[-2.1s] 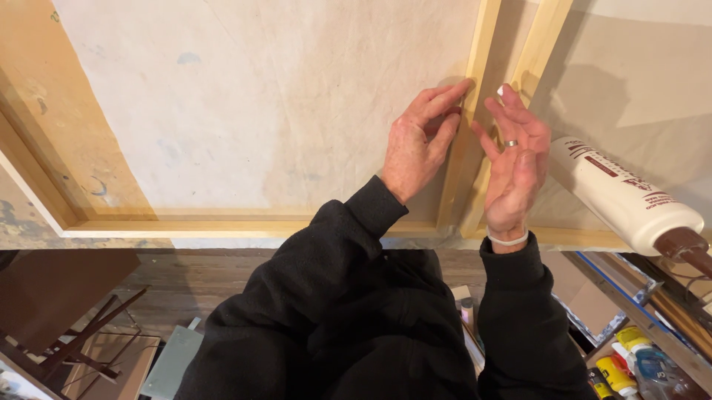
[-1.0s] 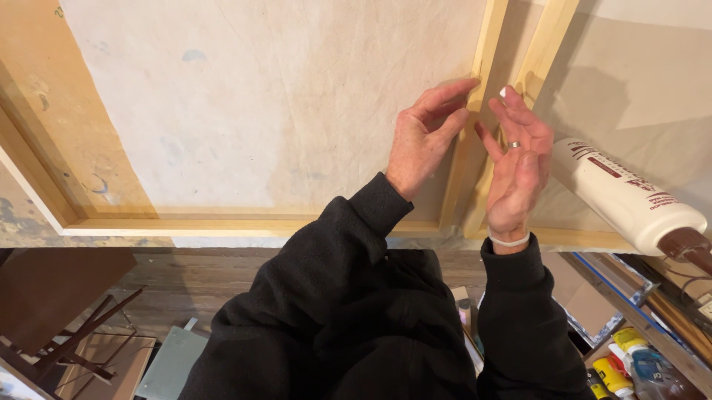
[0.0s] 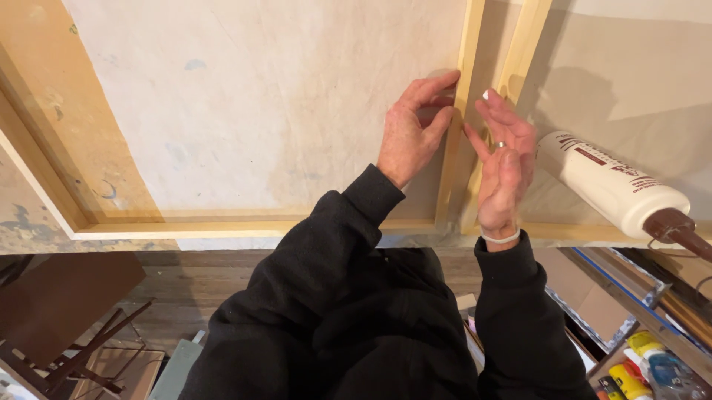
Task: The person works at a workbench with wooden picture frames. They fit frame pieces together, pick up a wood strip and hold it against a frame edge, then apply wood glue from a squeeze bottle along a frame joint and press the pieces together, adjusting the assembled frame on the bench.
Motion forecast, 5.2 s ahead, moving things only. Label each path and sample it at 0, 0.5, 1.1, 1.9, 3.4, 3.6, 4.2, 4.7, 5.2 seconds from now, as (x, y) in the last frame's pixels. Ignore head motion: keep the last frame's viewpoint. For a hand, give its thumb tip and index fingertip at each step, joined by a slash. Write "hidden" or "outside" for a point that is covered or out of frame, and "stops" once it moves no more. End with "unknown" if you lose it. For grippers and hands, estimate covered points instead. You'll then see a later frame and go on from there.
light wooden picture frame: (239, 102) (239, 102) (239, 102) (239, 102) (239, 102) (239, 102) (239, 102) (205, 73) outside
left hand: (449, 114)/(456, 75) (450, 112)/(457, 76) (466, 98)/(460, 70) (486, 112)/(481, 85) (473, 79)/(467, 68) (470, 78)/(467, 75) (440, 182)/(426, 149) (408, 206)/(412, 209) unknown
right hand: (505, 153)/(497, 106) (501, 133)/(493, 90) (503, 142)/(500, 95) (520, 120)/(536, 71) (524, 111)/(519, 74) (517, 125)/(511, 89) (532, 229)/(504, 189) (594, 304)/(565, 249) (585, 333)/(567, 296)

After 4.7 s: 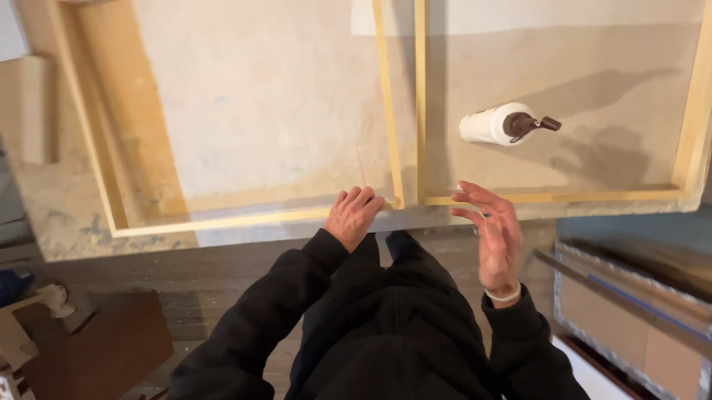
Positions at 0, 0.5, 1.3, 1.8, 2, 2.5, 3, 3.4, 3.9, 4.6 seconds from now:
light wooden picture frame: (234, 106) outside outside (124, 386) outside outside outside outside outside outside
left hand: (378, 204)/(381, 206) outside outside outside outside outside outside outside outside outside
right hand: (489, 223)/(471, 193) (491, 254)/(473, 224) outside outside/(117, 385) outside/(148, 355) outside outside outside outside outside

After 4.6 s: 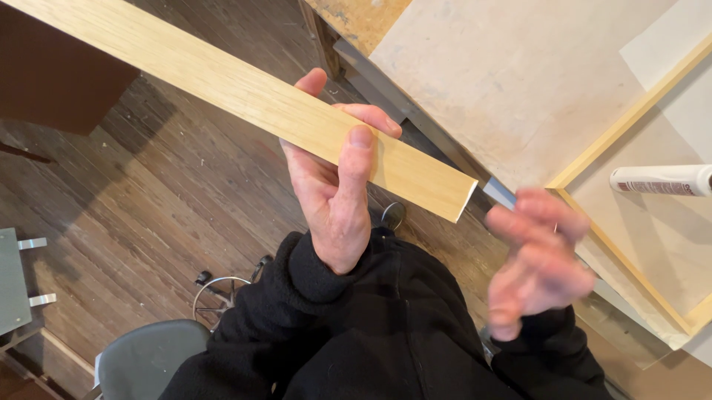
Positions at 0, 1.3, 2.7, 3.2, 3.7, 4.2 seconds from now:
light wooden picture frame: (245, 91) (279, 100) (278, 151) (282, 113) (277, 105) (257, 110)
left hand: (360, 135)/(317, 74) (371, 136)/(330, 75) (319, 109)/(318, 84) (203, 98)/(260, 42) (299, 94)/(295, 28) (270, 129)/(268, 86)
right hand: (492, 314)/(514, 250) (547, 321)/(564, 256) (355, 223)/(414, 145) (422, 217)/(498, 183) (440, 214)/(502, 172) (413, 227)/(465, 173)

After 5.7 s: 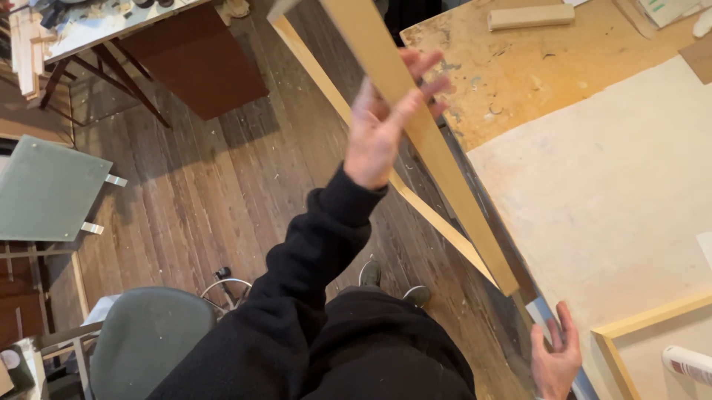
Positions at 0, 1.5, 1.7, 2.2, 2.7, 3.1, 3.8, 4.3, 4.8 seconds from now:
light wooden picture frame: (389, 139) (370, 135) (386, 152) (376, 127) (387, 122) stops
left hand: (422, 103)/(416, 57) (396, 159)/(427, 116) (409, 172)/(419, 149) (439, 183)/(451, 154) (444, 176)/(457, 146) (445, 175)/(460, 146) (445, 180)/(460, 150) (444, 181)/(461, 150) (441, 177)/(456, 146)
right hand: (534, 328)/(567, 302) (475, 225)/(605, 187) (470, 238)/(611, 211) (512, 244)/(643, 214) (547, 281)/(641, 247) (513, 329)/(645, 283) (597, 381)/(670, 280) (548, 387)/(625, 281) outside/(604, 304)

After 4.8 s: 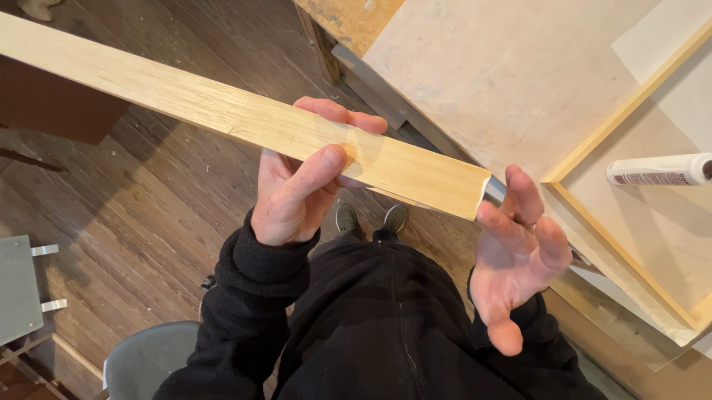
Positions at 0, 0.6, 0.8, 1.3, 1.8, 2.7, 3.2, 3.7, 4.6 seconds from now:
light wooden picture frame: (250, 117) (255, 119) (256, 116) (256, 115) (260, 117) (269, 109) (241, 115) (309, 166) (257, 187)
left hand: (340, 158)/(340, 116) (350, 162)/(353, 121) (349, 162)/(353, 120) (351, 163)/(355, 122) (352, 168)/(356, 127) (367, 109)/(365, 72) (353, 118)/(344, 91) (407, 160)/(394, 143) (167, 177)/(155, 131)
right hand: (517, 352)/(544, 225) (574, 324)/(571, 175) (568, 324)/(568, 176) (563, 369)/(557, 241) (584, 341)/(595, 219) (538, 298)/(578, 177) (494, 236)/(545, 161) (287, 150)/(280, 62) (438, 230)/(544, 170)

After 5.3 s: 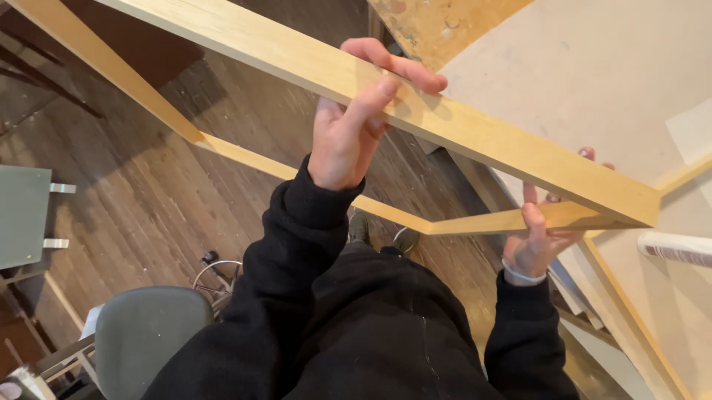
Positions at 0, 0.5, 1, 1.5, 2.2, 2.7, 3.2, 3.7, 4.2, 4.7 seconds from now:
light wooden picture frame: (334, 122) (317, 109) (295, 29) (302, 24) (534, 47) (598, 81) (573, 70) (563, 78) (590, 83) (592, 78)
left hand: (381, 84)/(382, 62) (475, 156)/(466, 131) (402, 183)/(405, 169) (378, 206)/(385, 194) (417, 147)/(421, 150) (450, 116)/(452, 116) (440, 112)/(447, 116) (434, 112)/(445, 117) (487, 145)/(504, 134) (591, 200)/(605, 185)
right hand: (530, 212)/(607, 173) (627, 249)/outside (566, 169)/outside (555, 104)/outside (605, 196)/(678, 202) (584, 209)/(637, 219) (564, 207)/(616, 217) (557, 207)/(604, 218) (569, 219)/(617, 231) (612, 201)/(646, 210)

